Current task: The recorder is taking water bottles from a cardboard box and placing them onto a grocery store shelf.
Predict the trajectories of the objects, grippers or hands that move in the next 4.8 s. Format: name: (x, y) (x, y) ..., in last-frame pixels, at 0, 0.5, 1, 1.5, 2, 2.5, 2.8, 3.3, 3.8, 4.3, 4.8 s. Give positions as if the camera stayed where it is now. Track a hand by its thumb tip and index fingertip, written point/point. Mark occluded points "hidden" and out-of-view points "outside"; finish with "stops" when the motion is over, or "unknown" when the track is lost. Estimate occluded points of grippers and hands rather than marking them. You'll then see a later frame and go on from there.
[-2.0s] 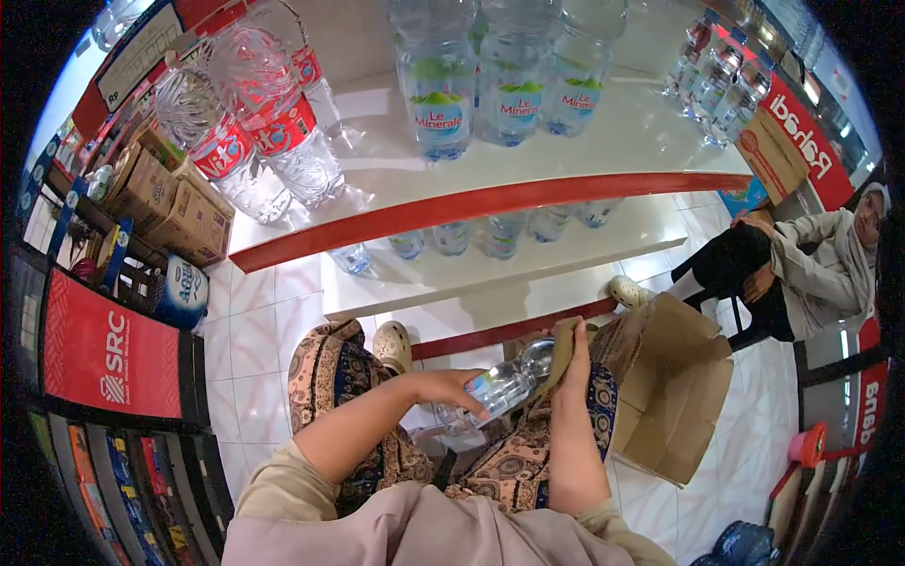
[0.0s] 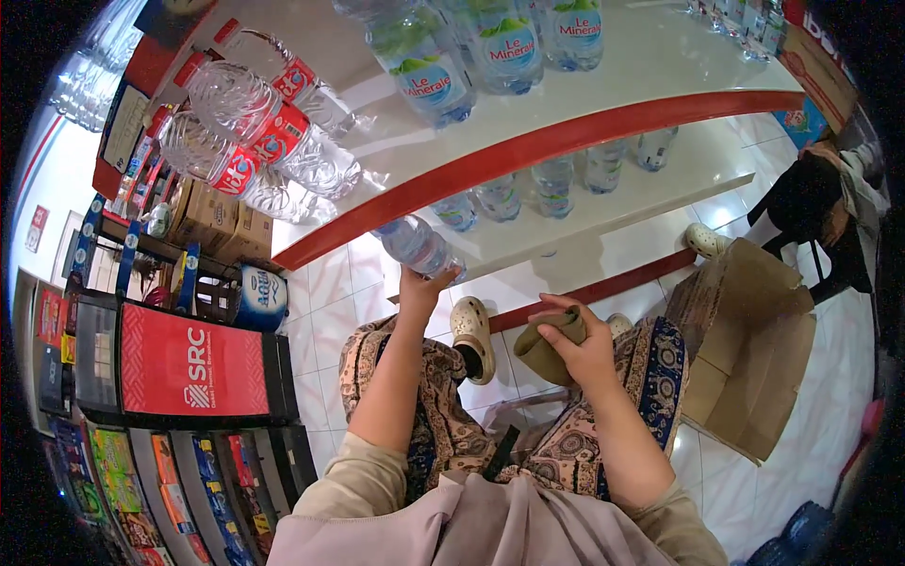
olive-brown cloth: (546, 347) (552, 343) (549, 345) (555, 342) (550, 336) (543, 331) (551, 344) (560, 340) (571, 335) (581, 331) (554, 385)
small blue-capped water bottle: (416, 246) (417, 237) (415, 240) (415, 230) (418, 226) stops
small blue-capped water bottle: (765, 31) (765, 31) (765, 31) (765, 31) (765, 31) (765, 31) (765, 31) (765, 31) (768, 7) (782, 158) (602, 289)
left hand: (458, 271)/(430, 245) (462, 254)/(387, 247) (450, 251)/(391, 226) (438, 233)/(407, 206) (416, 216)/(411, 207) (375, 261)/(367, 243) (585, 267)/(568, 230) (778, 61)/(735, 5) (776, 51)/(727, 5) (778, 213)/(754, 171) (593, 346)/(570, 288)
right hand: (543, 329)/(547, 299) (547, 324)/(551, 297) (546, 325)/(550, 301) (552, 322)/(556, 298) (546, 321)/(550, 300) (541, 311)/(544, 293) (573, 296)/(558, 299) (595, 294)/(581, 290) (589, 294)/(572, 293) (637, 284)/(603, 277) (586, 301)/(568, 300)

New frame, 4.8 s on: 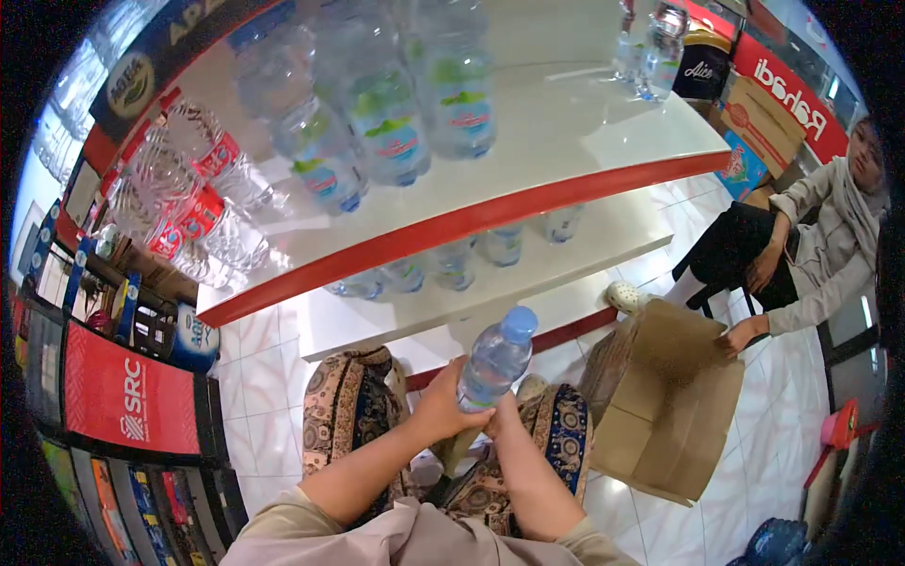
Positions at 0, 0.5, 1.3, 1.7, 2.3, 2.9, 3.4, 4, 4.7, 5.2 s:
olive-brown cloth: (460, 446) (488, 389) (459, 381) (449, 400) (479, 386) (479, 386) (482, 387) (467, 383) (471, 395) (480, 382)
small blue-capped water bottle: (495, 362) (449, 363) (452, 399) (422, 392) (323, 360) (301, 309) (310, 305) stops
left hand: (490, 412)/(469, 359) (436, 417)/(425, 369) (441, 444)/(444, 411) (430, 441)/(409, 387) (376, 380)/(362, 356) (331, 309)/(301, 292) (337, 305)/(292, 294) (423, 387)/(379, 356) (672, 112)/(630, 62) (669, 88)/(620, 52)
right hand: (490, 369)/(473, 367) (533, 353)/(501, 349) (514, 352)/(492, 349) (451, 381)/(459, 364) (500, 367)/(500, 358) (503, 363)/(501, 361) (512, 363)/(506, 358) (505, 351)/(480, 356) (503, 355)/(478, 370) (495, 360)/(473, 368)

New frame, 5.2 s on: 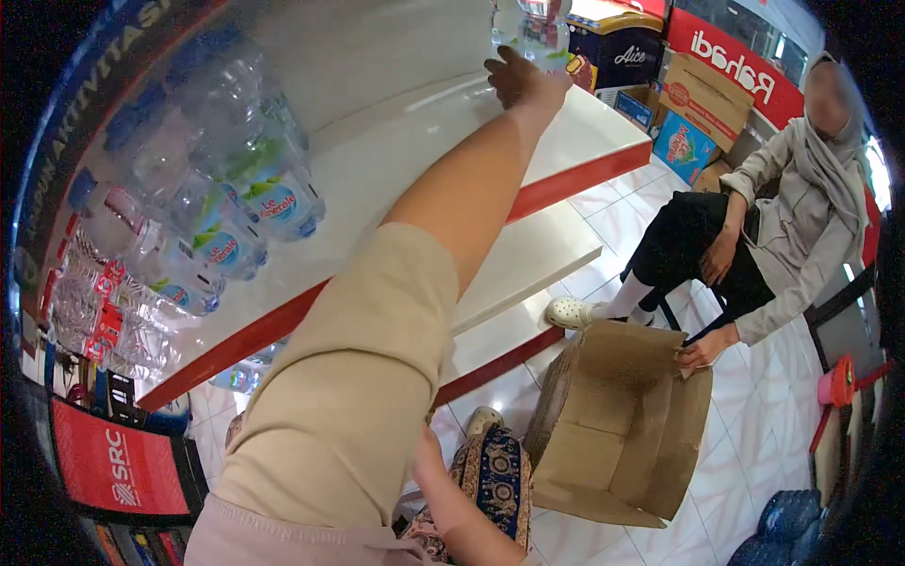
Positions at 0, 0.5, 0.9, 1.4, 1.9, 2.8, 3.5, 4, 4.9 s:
olive-brown cloth: (406, 432) (411, 417) (379, 480) (422, 409) (407, 425) (428, 468) (559, 362) (572, 40) (646, 348)
small blue-capped water bottle: (543, 35) (518, 291) (384, 431) (349, 416) (367, 481) (382, 451) (341, 428) (397, 438) (408, 445)
left hand: (567, 79)/(502, 52) (530, 333)/(527, 299) (394, 480)/(371, 424) (355, 467)/(338, 420) (363, 501)/(388, 505) (392, 486)/(388, 457) (339, 464)/(379, 461) (381, 474)/(406, 461) (392, 489)/(409, 459)
right hand: (418, 411)/(404, 417) (461, 405)/(432, 395) (416, 427)/(385, 422) (449, 417)/(426, 396) (442, 413)/(427, 409) (427, 414)/(435, 422) (620, 358)/(626, 329) outside (666, 346)/(677, 318)

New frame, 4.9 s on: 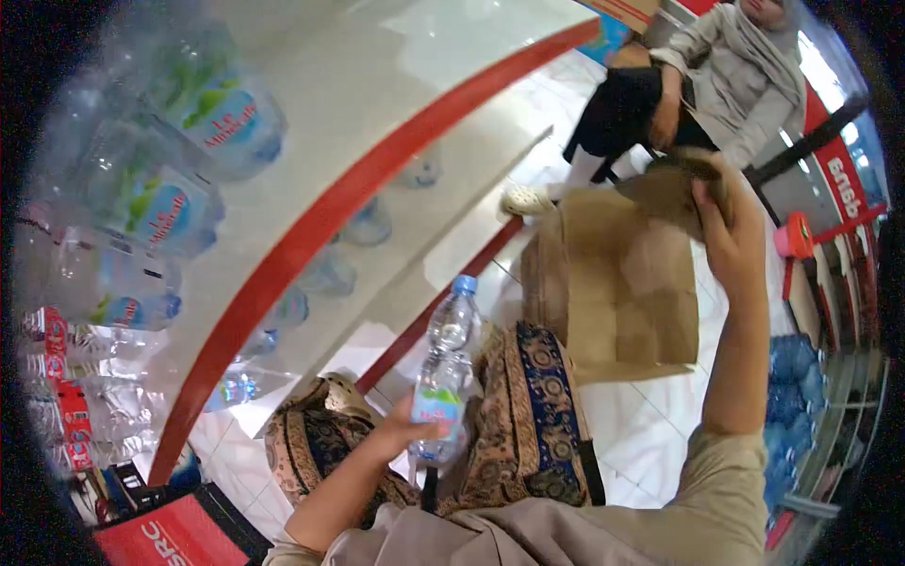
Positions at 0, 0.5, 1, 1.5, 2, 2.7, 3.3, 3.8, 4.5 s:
olive-brown cloth: (673, 191) (616, 376) (623, 377) (648, 376) (686, 308) (663, 319) (614, 384) hidden hidden
small blue-capped water bottle: (445, 374) (449, 385) (438, 383) (438, 382) (441, 387) (438, 383) (436, 385) (448, 382) (521, 345)
left hand: (446, 429)/(443, 390) (448, 437)/(446, 396) (440, 433)/(432, 384) (437, 429)/(431, 389) (442, 432)/(435, 388) (442, 430)/(432, 383) (444, 427)/(434, 382) (457, 429)/(444, 383) (464, 424)/(413, 347)
right hand: (697, 184)/(691, 161) (607, 374)/(632, 355) (633, 381)/(637, 365) (673, 370)/(673, 361) (736, 314)/(724, 305) (715, 332)/(702, 322) (630, 406)/(662, 380) (583, 380)/(582, 362) (516, 339)/(534, 280)

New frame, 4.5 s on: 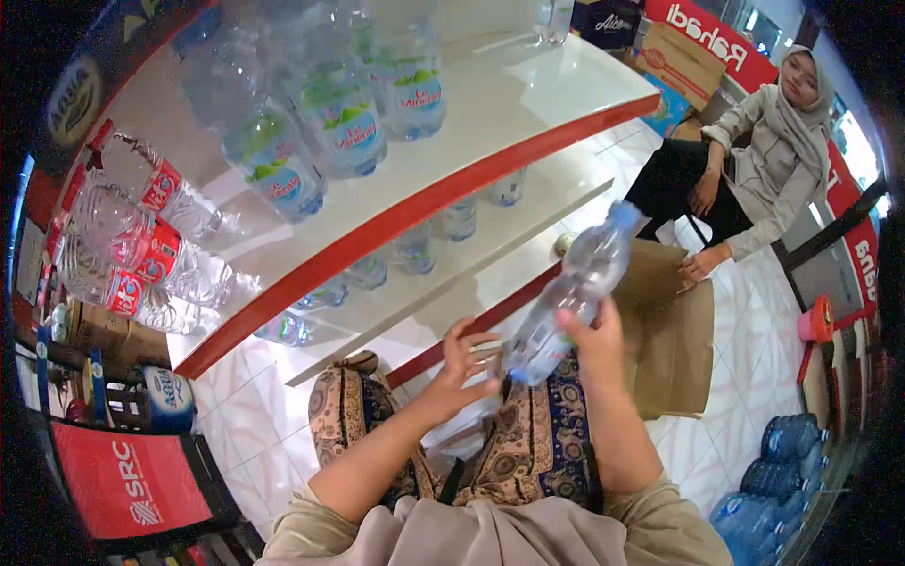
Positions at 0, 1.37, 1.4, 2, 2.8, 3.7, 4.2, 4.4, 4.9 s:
small blue-capped water bottle: (568, 297) (465, 27) (463, 27) (408, 6) (402, 11) (422, 32) stops
small blue-capped water bottle: (505, 188) (505, 188) (505, 188) (505, 188) (505, 188) (505, 188) (511, 196) (527, 222) (550, 271)
left hand: (502, 389)/(472, 321) (478, 357)/(460, 319) (478, 358)/(459, 320) (476, 361)/(461, 330) (498, 367)/(482, 330) (469, 351)/(455, 325) (447, 359)/(433, 338) (453, 359)/(440, 338) (518, 359)/(501, 301)
right hand: (561, 311)/(577, 279) (464, 90)/(500, 60) (459, 90)/(495, 61) (394, 65)/(421, 45) (391, 68)/(421, 53) (551, 189)/(554, 168) (495, 203)/(521, 180) (510, 241)/(526, 235) (538, 304)/(549, 289)

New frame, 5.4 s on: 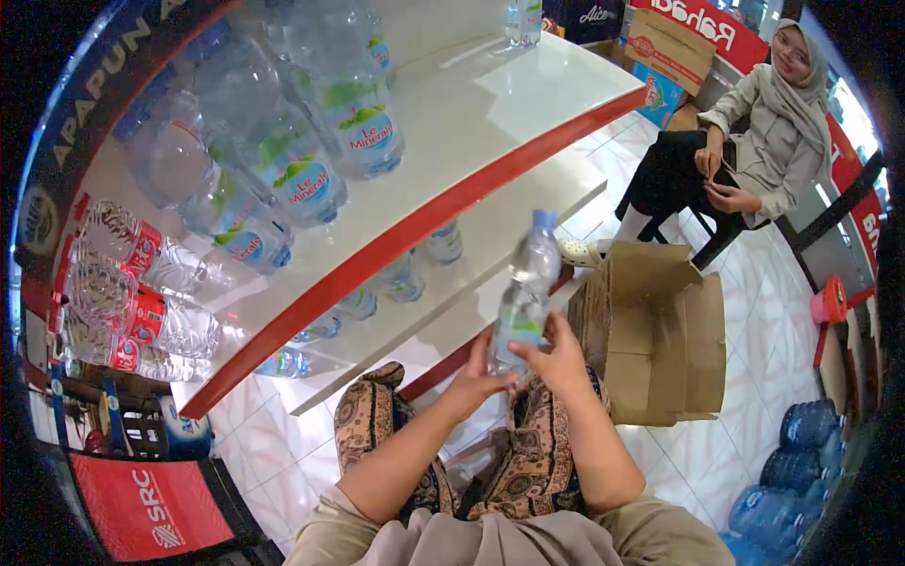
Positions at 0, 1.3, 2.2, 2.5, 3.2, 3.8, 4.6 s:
small blue-capped water bottle: (525, 300) (395, 51) (391, 63) (391, 63) (391, 63) (391, 63) hidden
small blue-capped water bottle: (443, 242) (443, 242) (443, 242) (452, 239) (581, 256) (473, 59) (423, 56)
left hand: (515, 377)/(496, 324) (486, 375)/(441, 321) (483, 383)/(444, 332) (488, 397)/(472, 364) (496, 395)/(485, 364) (492, 392)/(496, 360) (493, 396)/(494, 361)
right hand: (515, 350)/(537, 311) (391, 83)/(412, 36) (519, 137)/(543, 98) (447, 244)/(471, 204) (573, 304)/(577, 260) (447, 84)/(496, 57) (441, 113)/(468, 66)

